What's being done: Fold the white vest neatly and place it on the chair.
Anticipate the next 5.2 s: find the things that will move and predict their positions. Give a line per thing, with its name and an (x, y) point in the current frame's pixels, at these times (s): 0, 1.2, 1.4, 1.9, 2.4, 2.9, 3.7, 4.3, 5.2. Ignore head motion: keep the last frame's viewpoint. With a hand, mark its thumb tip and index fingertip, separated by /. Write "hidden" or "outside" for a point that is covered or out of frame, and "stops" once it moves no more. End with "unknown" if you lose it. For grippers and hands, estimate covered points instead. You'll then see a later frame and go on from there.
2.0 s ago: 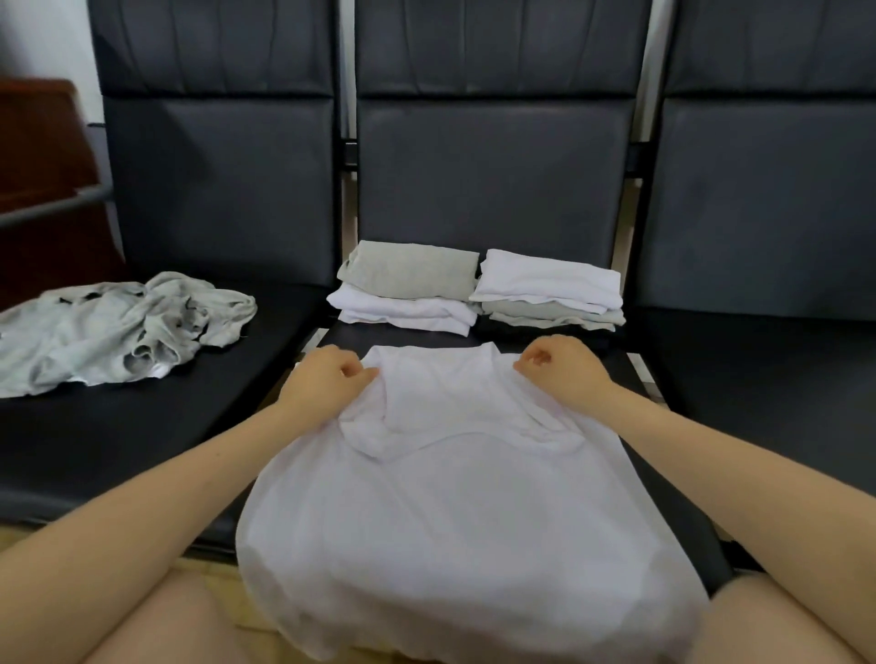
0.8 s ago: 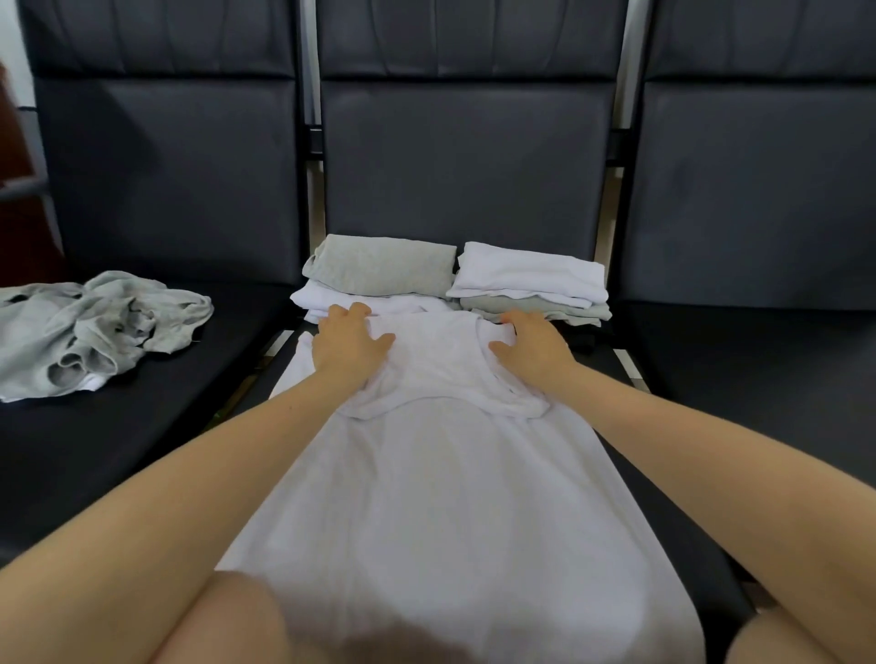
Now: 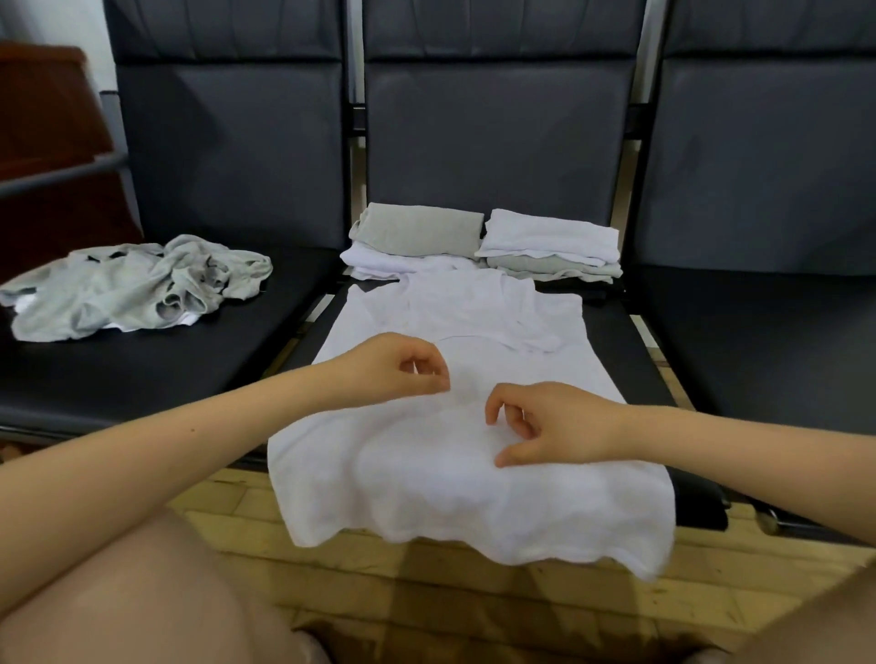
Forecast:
white vest: (465, 418) (453, 373) (438, 366) (446, 364) (448, 349) (439, 365) (467, 340) (476, 376) (470, 340)
left hand: (449, 385)/(451, 386) (444, 395)/(413, 412) (482, 474)/(449, 434) (488, 463)/(475, 449) (378, 347)/(375, 351) (336, 362)/(351, 362) (263, 273)/(281, 277) (321, 289)/(327, 296) (354, 275)/(358, 275)
right hand: (490, 456)/(489, 424) (478, 429)/(481, 428) (505, 389)/(535, 411) (535, 339)/(535, 361) (501, 345)/(539, 357) (531, 366)/(546, 390) (643, 254)/(620, 274) (605, 317)/(591, 333) (595, 287)/(611, 297)

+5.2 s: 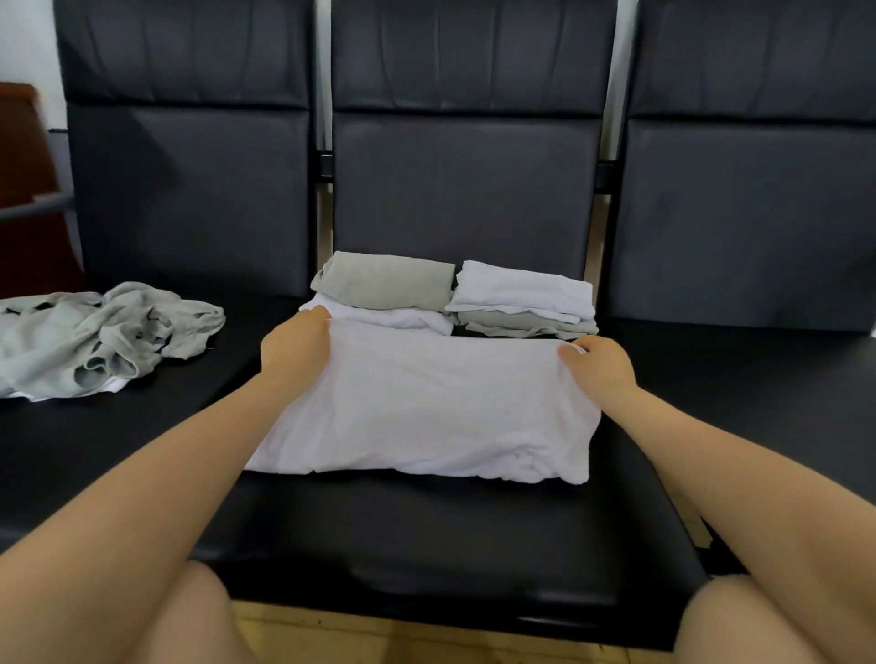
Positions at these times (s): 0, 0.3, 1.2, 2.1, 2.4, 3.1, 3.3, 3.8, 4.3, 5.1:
white vest: (438, 407) (433, 412) (415, 396) (441, 429) (440, 427) (439, 423) (439, 422) (429, 417) (434, 408) (445, 437)
left hand: (311, 334)/(316, 333) (324, 324)/(325, 316) (442, 443)/(444, 441) (388, 429)/(395, 426) (309, 415)/(290, 387) (255, 412)/(249, 412) (288, 410)/(283, 399) (368, 458)/(369, 442) (335, 434)/(344, 430) (341, 427)/(296, 455)
right hand: (570, 348)/(588, 362) (558, 362)/(566, 349) (545, 425)/(564, 457) (594, 501)/(617, 510) (567, 436)/(594, 449) (618, 430)/(619, 437) (559, 415)/(565, 405) (494, 485)/(492, 451) (539, 457)/(521, 431) (567, 408)/(613, 439)

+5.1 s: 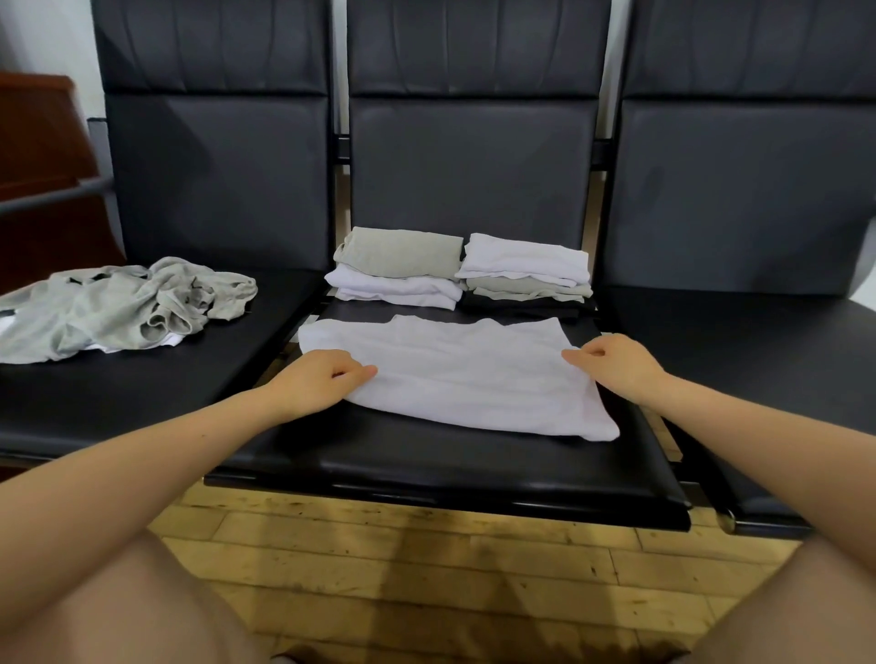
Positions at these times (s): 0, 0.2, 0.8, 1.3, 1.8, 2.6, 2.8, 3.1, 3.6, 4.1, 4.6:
white vest: (458, 375) (460, 374) (411, 369) (416, 381) (452, 364) (402, 382) (423, 376) (433, 389) (437, 384) (435, 366) (432, 371)
left hand: (371, 366)/(334, 390) (382, 375)/(355, 394) (346, 326)/(362, 369) (397, 357)/(379, 368) (393, 348)/(398, 367) (376, 344)/(368, 352) (367, 324)/(357, 325) (390, 338)/(355, 350) (360, 325)/(342, 343) (323, 327)/(330, 347) (376, 354)/(356, 343)
right hand: (562, 352)/(601, 376) (544, 374)/(586, 368) (413, 330)/(418, 343) (437, 367)/(462, 364) (494, 310)/(499, 311) (405, 365)/(418, 365) (424, 343)/(425, 337) (459, 355)/(454, 337) (490, 364)/(516, 365) (502, 333)/(498, 339) (459, 340)/(473, 341)

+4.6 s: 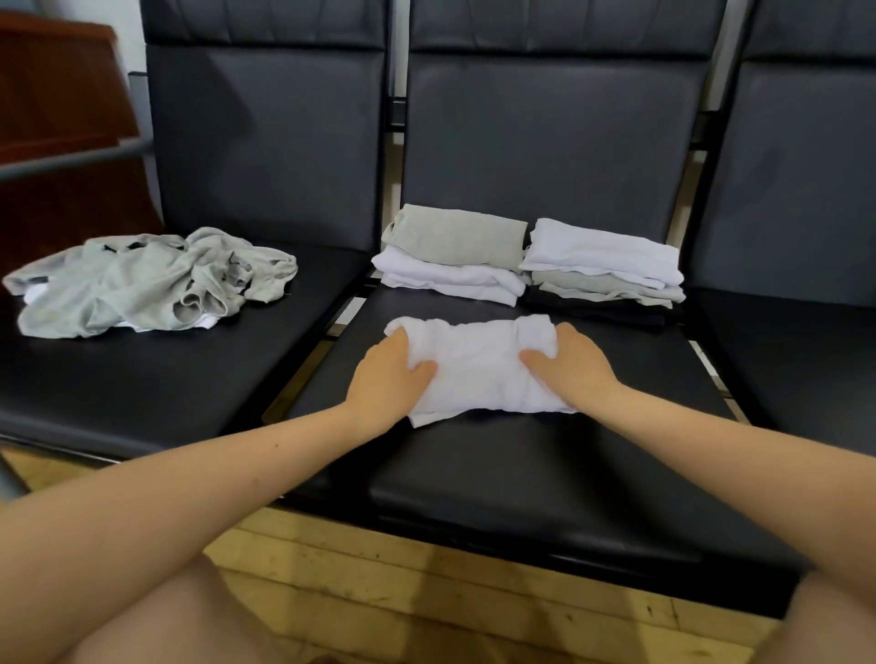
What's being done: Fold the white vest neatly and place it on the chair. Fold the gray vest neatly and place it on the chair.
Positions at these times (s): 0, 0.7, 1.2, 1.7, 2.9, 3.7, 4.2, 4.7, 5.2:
white vest: (476, 367) (427, 307) (404, 301) stops
gray vest: (153, 282) (153, 282) (153, 282) (164, 279) (463, 219) (549, 366) (523, 346) (524, 354) (530, 382)
left hand: (431, 357)/(407, 341) (375, 303)/(368, 299) (198, 279)/(200, 280) (117, 297)/(109, 295) (399, 142)/(407, 150) (613, 284)/(607, 296) (520, 239)/(528, 254) (457, 277)/(456, 297) (569, 316)/(534, 322)
right hand: (528, 346)/(542, 348) (482, 309)/(507, 299) (330, 282)/(334, 295) (169, 276)/(187, 292) (619, 35)/(587, 27) (666, 326)/(650, 338) (621, 441)/(621, 409) (696, 340)/(690, 350) (625, 381)/(625, 393)

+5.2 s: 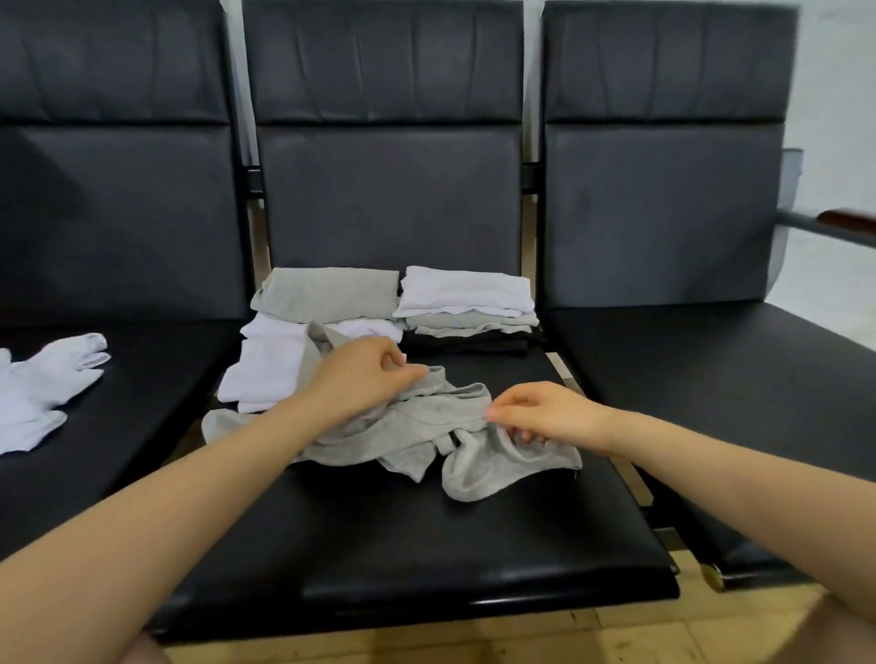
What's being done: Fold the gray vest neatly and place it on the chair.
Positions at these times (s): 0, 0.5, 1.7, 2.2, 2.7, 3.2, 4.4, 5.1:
gray vest: (411, 427) (383, 418) (385, 471) (381, 450) (377, 434) (357, 305) (422, 419) (393, 391)
left hand: (426, 361)/(399, 371) (306, 321)/(330, 323) (341, 388)/(332, 405) (262, 340)/(240, 352) (248, 305)/(256, 329) outside (247, 150)/(235, 161) (292, 209)/(285, 217)
right hand: (481, 413)/(487, 423) (441, 402)/(451, 408) (517, 385)/(502, 384) (490, 398)/(479, 388) (515, 334)/(504, 323) (542, 40)/outside (492, 145)/(474, 126) (460, 214)/(455, 205)

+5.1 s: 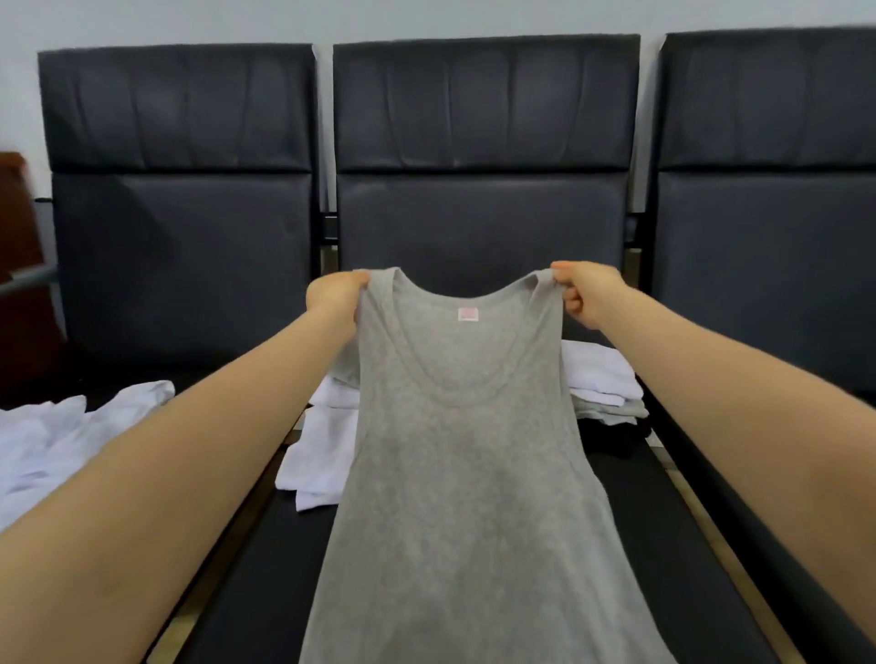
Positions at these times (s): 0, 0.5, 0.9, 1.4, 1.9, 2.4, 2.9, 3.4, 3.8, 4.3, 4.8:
gray vest: (472, 500) (465, 536) (467, 588) (475, 601) (466, 617) (469, 613) outside outside outside outside outside
left hand: (371, 275)/(363, 284) (364, 356)/(360, 364) (367, 469)/(354, 488) (327, 430)/(333, 424) (313, 491)/(299, 515) (293, 496)/(257, 526) (289, 629)/outside (217, 604)/(190, 639) (246, 644)/(226, 602) (471, 657)/(467, 652) outside/(505, 653)
right hand: (558, 282)/(551, 269) (536, 335)/(530, 334) (539, 496)/(556, 499) (597, 455)/(636, 479) (580, 494)/(591, 508) (629, 480)/(643, 491) (592, 593)/(630, 604) (610, 621)/(642, 651) (630, 621)/(643, 623) outside outside

